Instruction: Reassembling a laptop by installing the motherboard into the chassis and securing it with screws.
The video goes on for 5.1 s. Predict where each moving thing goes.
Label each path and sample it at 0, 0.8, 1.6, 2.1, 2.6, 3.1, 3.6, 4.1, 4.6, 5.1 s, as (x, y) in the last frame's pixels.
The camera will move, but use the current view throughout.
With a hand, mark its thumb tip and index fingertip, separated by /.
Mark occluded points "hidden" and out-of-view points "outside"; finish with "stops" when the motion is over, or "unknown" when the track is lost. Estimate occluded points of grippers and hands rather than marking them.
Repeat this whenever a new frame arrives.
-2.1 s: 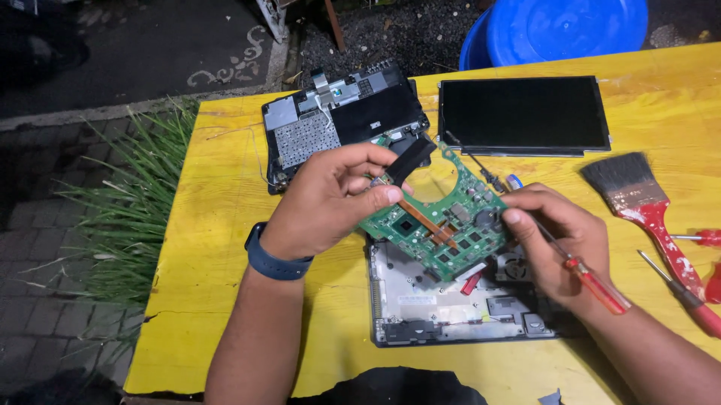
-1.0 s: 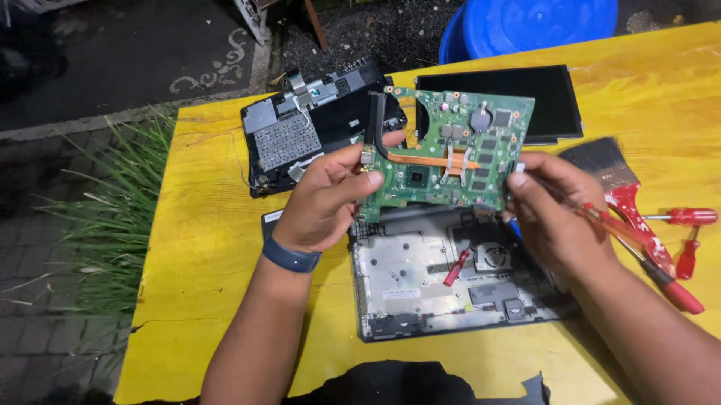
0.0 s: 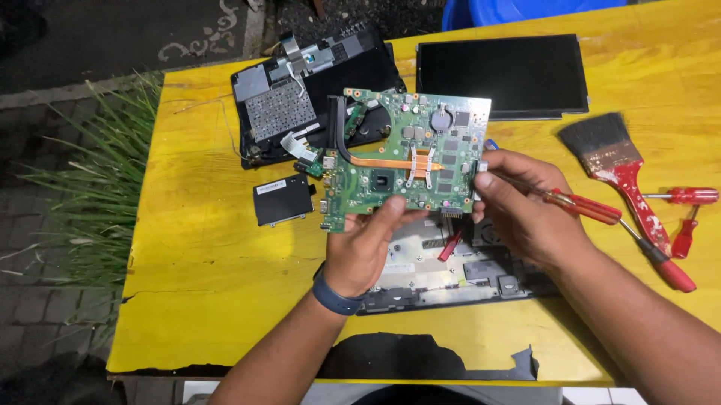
green laptop motherboard with copper heat pipe: (406, 155) (297, 144) (311, 148) (324, 156) (327, 156) (380, 180) (403, 195) (405, 202) stops
long screwdriver with red handle: (541, 192) (461, 205) (423, 246) (432, 247) (442, 218) (474, 183) (453, 194) (443, 200) stops
left hand: (400, 206)/(384, 245) (304, 181)/(311, 217) (315, 188)/(314, 230) (324, 184)/(322, 228) (329, 185)/(324, 231) (383, 210)/(353, 256) (406, 226)/(366, 264) (410, 228)/(371, 264) stops
right hand: (476, 181)/(465, 177) (460, 214)/(445, 208) (416, 260)/(403, 243) (422, 258)/(412, 244) (437, 242)/(434, 232) (446, 230)/(457, 215) (438, 238)/(432, 230) (432, 238)/(422, 234) (437, 240)/(425, 233) (431, 239)/(423, 231)

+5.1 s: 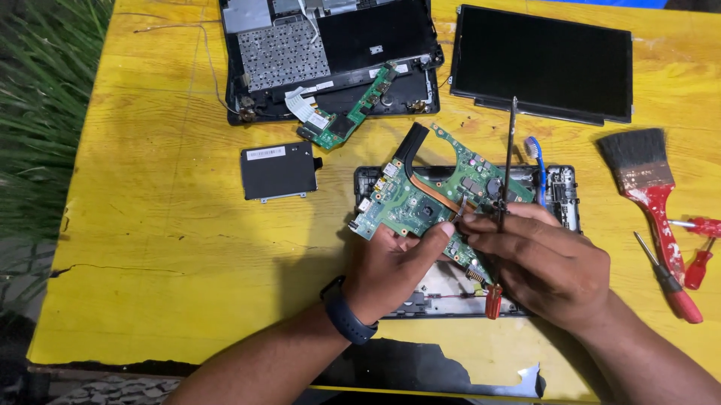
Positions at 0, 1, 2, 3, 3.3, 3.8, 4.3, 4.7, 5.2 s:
green laptop motherboard with copper heat pipe: (442, 199) (435, 185) (422, 177) (428, 183) (420, 175) (416, 174) (414, 179) (410, 188) (415, 189)
long screwdriver with red handle: (504, 209) (602, 269) (592, 258) (587, 280) (586, 286) (568, 262) (579, 254) (570, 269) (580, 265)
left hand: (447, 232)/(396, 270) (437, 217)/(385, 265) (428, 211)/(380, 259) (443, 238)/(414, 272) (444, 242)/(434, 260) (446, 229)/(415, 276) (447, 236)/(401, 277) (431, 231)/(418, 211) (437, 235)/(432, 217)
right hand: (479, 253)/(474, 243) (555, 271)/(543, 236) (610, 281)/(570, 256) (563, 283)/(585, 272) (558, 289)/(574, 270) (592, 278)/(560, 253) (574, 259)/(589, 255) (589, 270)/(593, 301) (575, 266)/(579, 298)

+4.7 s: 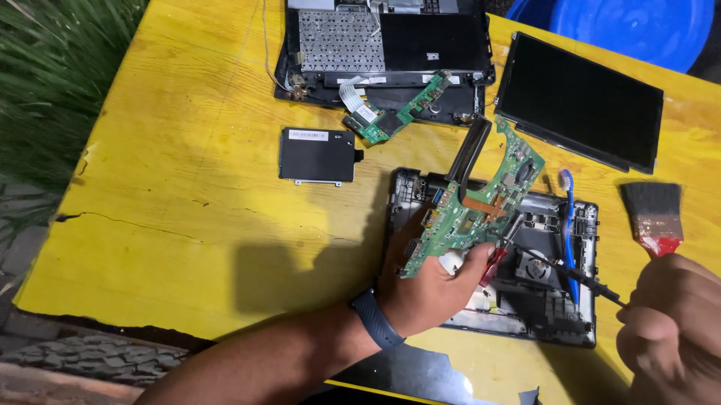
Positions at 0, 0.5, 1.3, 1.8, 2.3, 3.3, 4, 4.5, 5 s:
green laptop motherboard with copper heat pipe: (473, 197) (477, 198) (467, 191) (470, 193) (466, 190) (460, 184) (407, 128) (414, 136) (420, 140)
long screwdriver with red handle: (620, 301) (620, 299) (616, 302) (620, 301) (615, 306) (626, 288) (643, 296) (653, 274) (669, 257)
left hand: (490, 242)/(476, 221) (496, 247)/(487, 228) (485, 243)/(457, 243) (486, 248)/(449, 272) (476, 256)/(442, 266) (474, 241)/(445, 278) (427, 180)/(395, 237) (432, 183)/(395, 233) (440, 191)/(401, 241)
right hand: (643, 305)/(637, 335) (615, 299)/(614, 330) (625, 304)/(636, 332) (610, 304)/(636, 298) (637, 327)/(613, 297) (639, 275)/(624, 318) (702, 289)/(627, 317) (630, 271)/(669, 335) (667, 289)/(671, 269)

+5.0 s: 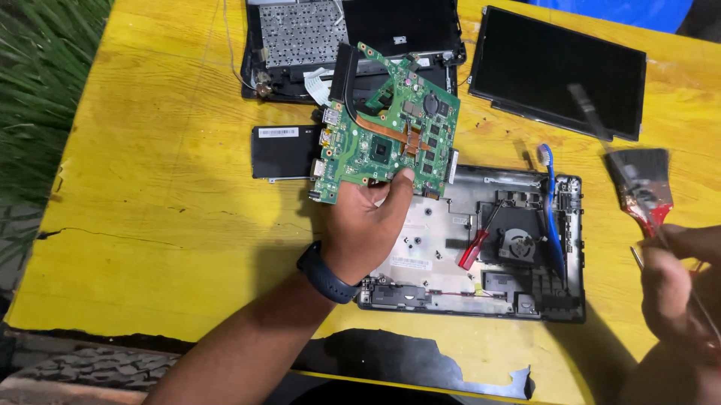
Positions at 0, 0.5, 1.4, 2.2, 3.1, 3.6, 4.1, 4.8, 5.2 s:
green laptop motherboard with copper heat pipe: (386, 127) (365, 116) (384, 126) (411, 153) (416, 157) (424, 157) stops
long screwdriver with red handle: (653, 225) (625, 247) (587, 244) (595, 247) (595, 257) stops
left hand: (411, 177)/(377, 230) (391, 162)/(367, 217) (406, 171)/(371, 224) (406, 180)/(371, 198) (405, 172)/(387, 142) (398, 170)/(360, 111) (392, 168)/(398, 111) (395, 180)/(434, 162) (399, 179)/(428, 165)
right hand: (652, 257)/(658, 237) (677, 235)/(636, 236) (556, 244)/(544, 253) (566, 245)/(557, 255) (564, 259)/(574, 284) (554, 263)/(591, 298) (565, 260)/(567, 274) (556, 260)/(573, 282) (565, 265)/(576, 266)

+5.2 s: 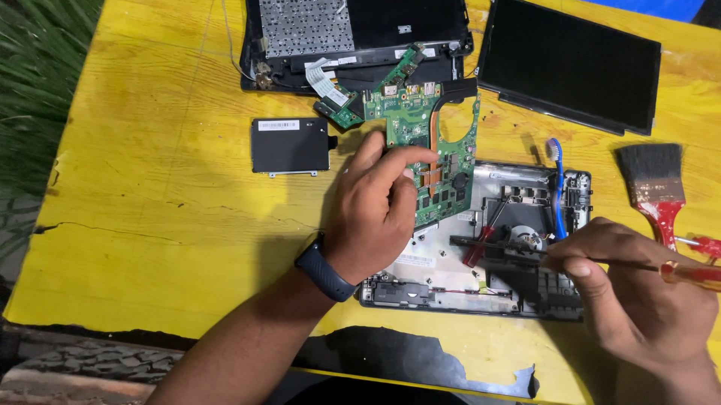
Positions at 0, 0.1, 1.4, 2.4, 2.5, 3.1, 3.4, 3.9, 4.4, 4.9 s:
green laptop motherboard with copper heat pipe: (429, 152) (429, 152) (383, 128) (389, 131) (392, 130) (394, 130) (394, 132) (412, 138) (441, 150) (443, 150)
long screwdriver with red handle: (603, 260) (604, 260) (551, 233) (505, 232) (503, 231) (519, 221) (509, 224) (533, 218) (496, 159) (493, 159)
left hand: (401, 173)/(431, 159) (400, 174)/(431, 159) (354, 144)/(380, 121) (350, 142)/(335, 96) (355, 144)/(333, 93) (358, 137)/(332, 97) (359, 138)/(332, 99) (380, 147)/(358, 106) (418, 175)/(402, 139) (426, 178)/(407, 137)
right hand: (573, 263)/(584, 265) (572, 260)/(582, 282) (526, 238)/(499, 232) (455, 259)/(458, 243) (455, 252)/(458, 242) (468, 249)/(460, 229) (454, 255)/(454, 240) (474, 238)/(483, 228) (442, 177)/(450, 171) (443, 176)/(445, 173)

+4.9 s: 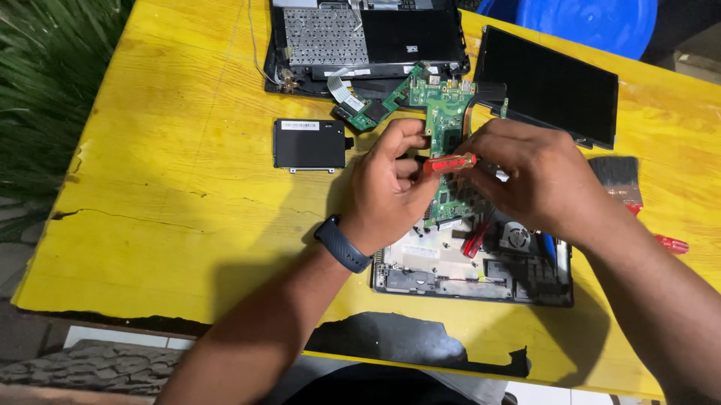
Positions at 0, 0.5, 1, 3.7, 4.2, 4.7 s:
green laptop motherboard with copper heat pipe: (460, 146) (460, 149) (463, 152) (481, 187) stops
left hand: (444, 170)/(428, 135) (445, 175)/(428, 133) (443, 176)/(432, 133) (455, 191)/(448, 162) (457, 191)/(451, 164) (462, 200)/(447, 169)
right hand: (460, 167)/(462, 164) (462, 172)/(454, 167) (458, 170)/(476, 173) unknown

